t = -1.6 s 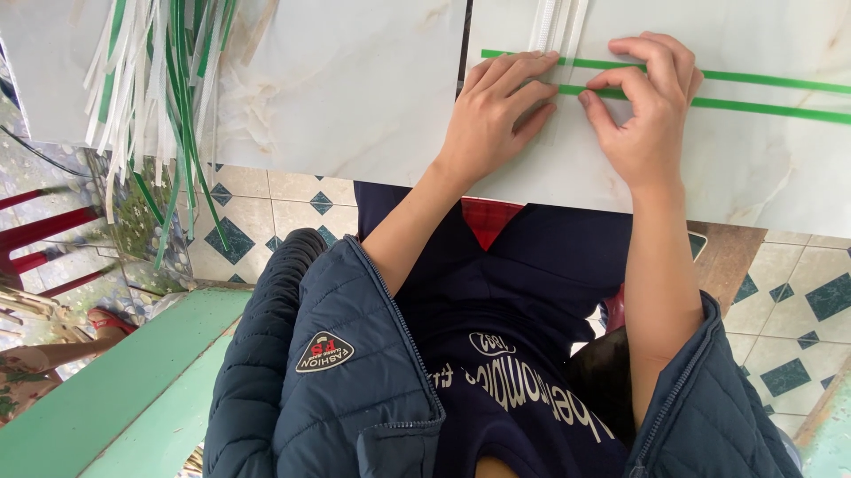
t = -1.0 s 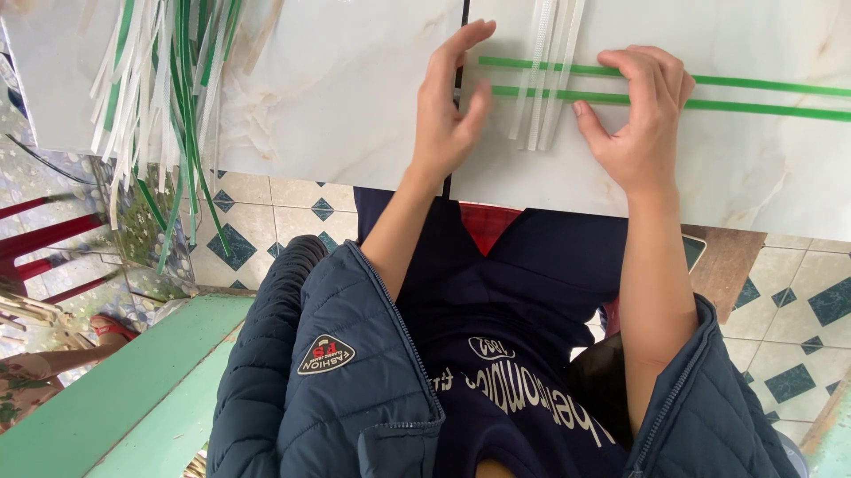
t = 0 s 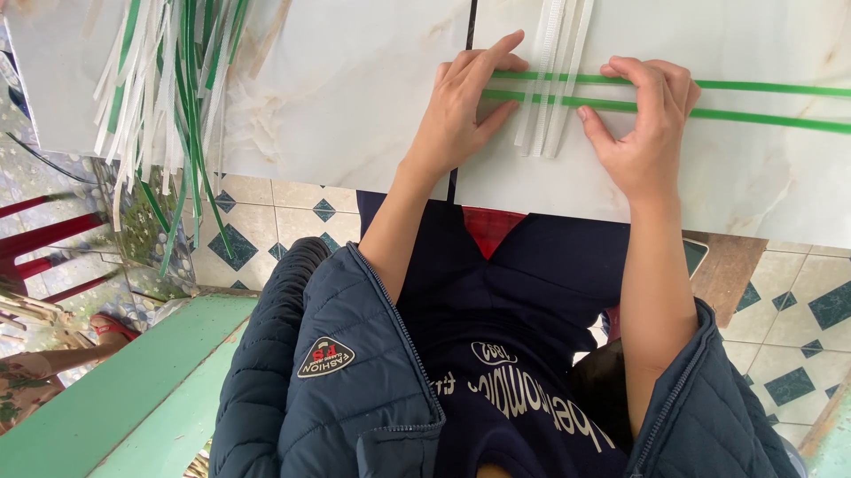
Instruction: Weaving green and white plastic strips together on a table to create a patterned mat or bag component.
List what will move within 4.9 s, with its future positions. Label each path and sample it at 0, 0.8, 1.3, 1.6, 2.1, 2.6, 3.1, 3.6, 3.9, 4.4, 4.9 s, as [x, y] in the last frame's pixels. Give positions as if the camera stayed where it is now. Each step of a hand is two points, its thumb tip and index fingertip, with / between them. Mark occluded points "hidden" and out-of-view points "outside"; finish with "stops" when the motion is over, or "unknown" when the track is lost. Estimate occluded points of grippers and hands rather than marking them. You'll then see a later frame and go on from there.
light green plastic strip: [711, 84] [711, 85] [715, 86] [717, 85] [722, 87] [720, 86] [719, 84] [716, 83] [717, 88] [719, 98] [725, 100]
left hand: [511, 104]/[517, 40] [528, 114]/[525, 42] [527, 116]/[532, 55] [528, 116]/[539, 73] [525, 120]/[542, 81] [514, 115]/[536, 62] [497, 106]/[521, 45] [505, 105]/[528, 51] [505, 101]/[527, 51] [502, 103]/[526, 50] [496, 103]/[520, 46]
right hand: [583, 105]/[611, 69] [581, 105]/[613, 66] [583, 104]/[609, 71] [581, 97]/[587, 100] [584, 100]/[593, 104] [581, 104]/[591, 100] [579, 101]/[588, 101] [572, 104]/[602, 73] [575, 103]/[601, 75] [580, 103]/[604, 75] [600, 103]/[623, 73]

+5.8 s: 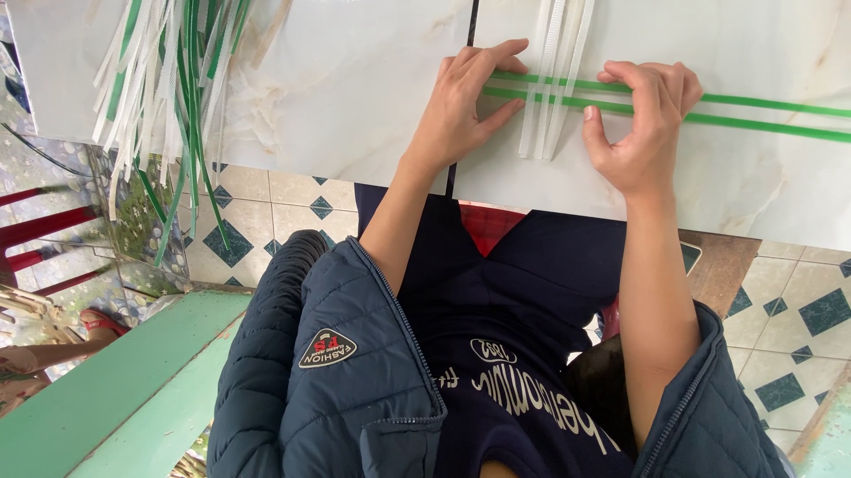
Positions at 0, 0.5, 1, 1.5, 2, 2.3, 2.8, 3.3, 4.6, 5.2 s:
light green plastic strip: [713, 98] [709, 94] [708, 93] [709, 94] [728, 81] stops
light green plastic strip: [705, 119] [703, 122] [702, 119] [703, 120] [713, 105] stops
dark green plastic strip: hidden hidden hidden hidden hidden hidden outside [704, 142] [727, 158] [740, 110]
left hand: [521, 102]/[524, 47] [516, 99]/[528, 63] [514, 98]/[529, 63] [511, 99]/[527, 61] [505, 62]/[501, 18] outside [465, 0]/[462, 7] [531, 165]/[581, 145] [537, 163]/[537, 172] [581, 90]/[590, 36]
right hand: [595, 104]/[608, 74] [583, 101]/[590, 101] [582, 99]/[587, 101] [584, 100]/[594, 98] [592, 99]/[605, 80] [605, 97]/[616, 81] [608, 95]/[621, 78] [613, 173]/[592, 134] [656, 153]/[644, 155] [704, 92]/[691, 96]

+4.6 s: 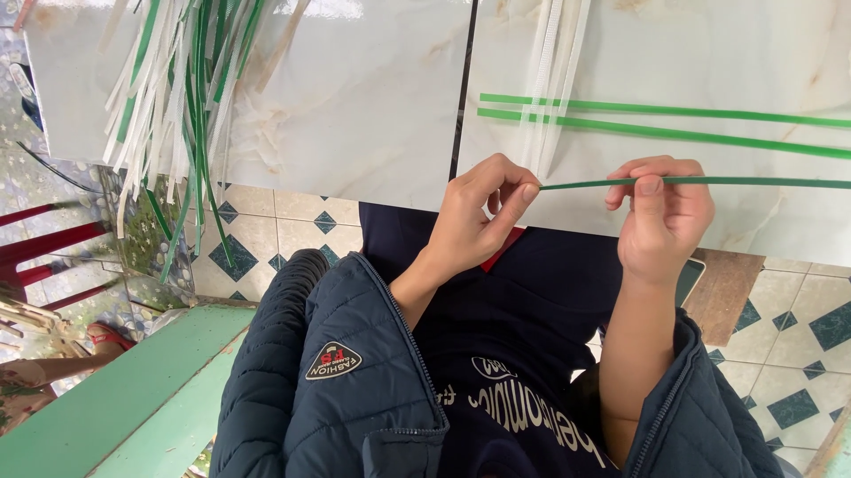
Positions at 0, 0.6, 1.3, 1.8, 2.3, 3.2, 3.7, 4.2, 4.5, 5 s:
dark green plastic strip: [718, 181] [731, 132] [731, 48] [727, 20] [708, 14] [680, 5] outside [621, 6] [678, 4] [680, 4]
left hand: [531, 186]/[531, 194] [576, 112]/[582, 61] [566, 108]/[568, 90] stops
right hand: [649, 174]/[638, 176] [696, 115]/[683, 118] [670, 30]/[654, 30] [671, 0]/[650, 9] outside/[681, 30] outside/[653, 14] outside/[643, 9] outside/[635, 11] stops

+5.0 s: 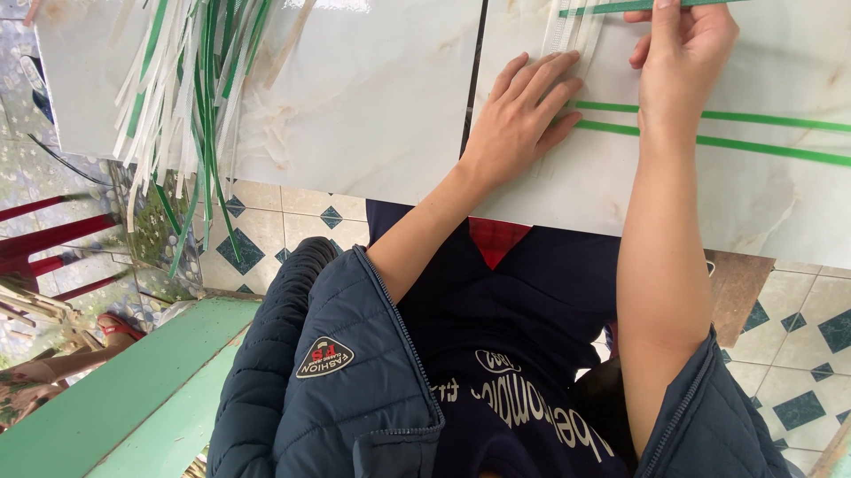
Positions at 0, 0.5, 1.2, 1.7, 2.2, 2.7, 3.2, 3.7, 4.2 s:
dark green plastic strip: [698, 1] [631, 4] [720, 41] [727, 50] [748, 70] [741, 66] [742, 91] [737, 92] [735, 92]
left hand: [577, 106]/[575, 87] [579, 107]/[577, 86] [577, 106]/[575, 85] [576, 106]/[574, 90] [578, 106]/[576, 90] [581, 104]/[577, 90] [581, 104]/[577, 90] [580, 106]/[576, 90] [555, 98]/[511, 28]
right hand: outside/[653, 11] outside/[642, 13] [612, 41]/[599, 49] [613, 50]/[597, 54] [691, 71]/[651, 77] [597, 98]/[612, 60] [595, 95]/[606, 66] [596, 103]/[596, 70] [597, 104]/[595, 69]

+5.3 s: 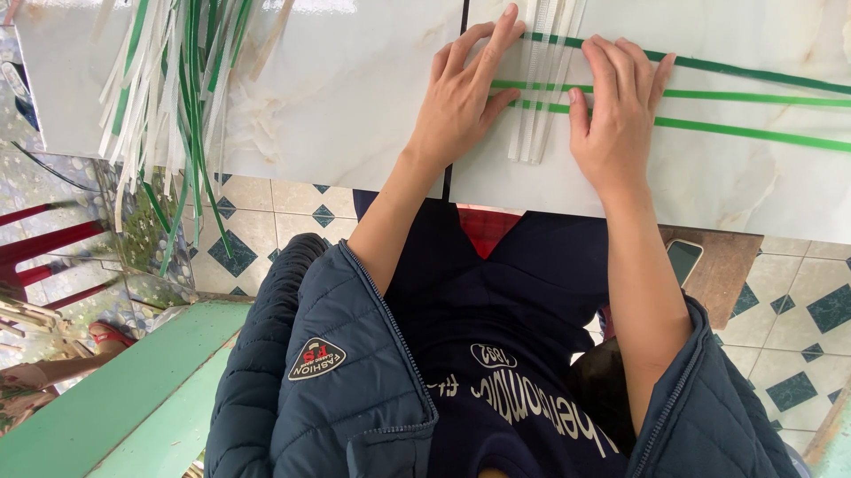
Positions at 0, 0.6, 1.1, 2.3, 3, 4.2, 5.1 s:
left hand: [517, 87]/[510, 17] [518, 87]/[505, 16] [521, 87]/[475, 7] [515, 86]/[512, 23] [498, 110]/[496, 17] [515, 105]/[499, 13] [472, 56]/[474, 9]
right hand: [578, 85]/[585, 47] [582, 87]/[577, 51] [581, 86]/[576, 52] [580, 87]/[573, 57] [567, 110]/[575, 58] [574, 100]/[599, 51] [639, 170]/[628, 171]

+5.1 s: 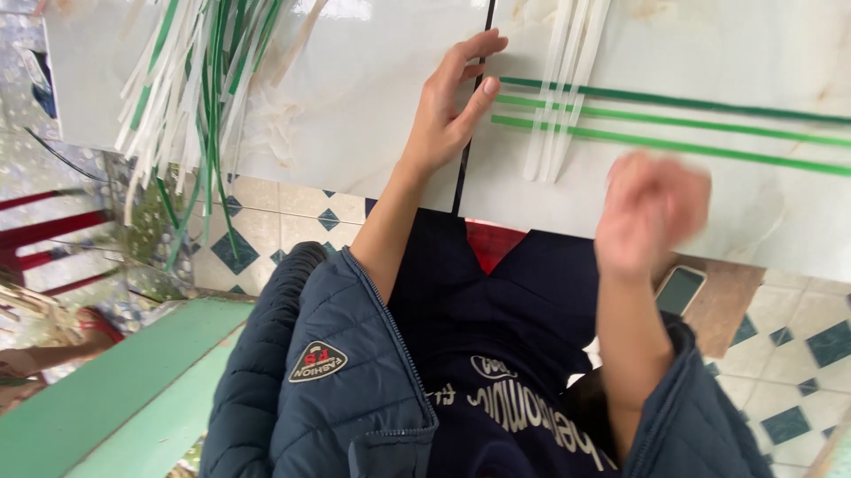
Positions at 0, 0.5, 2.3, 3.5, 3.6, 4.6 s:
left hand: [492, 81]/[497, 36] [489, 78]/[499, 45] outside [290, 4]/outside outside outside
right hand: [649, 203]/[638, 203] [653, 392]/[659, 391] [631, 85]/[655, 65] [645, 169]/[624, 179] [638, 170]/[616, 180] [639, 169]/[617, 180]

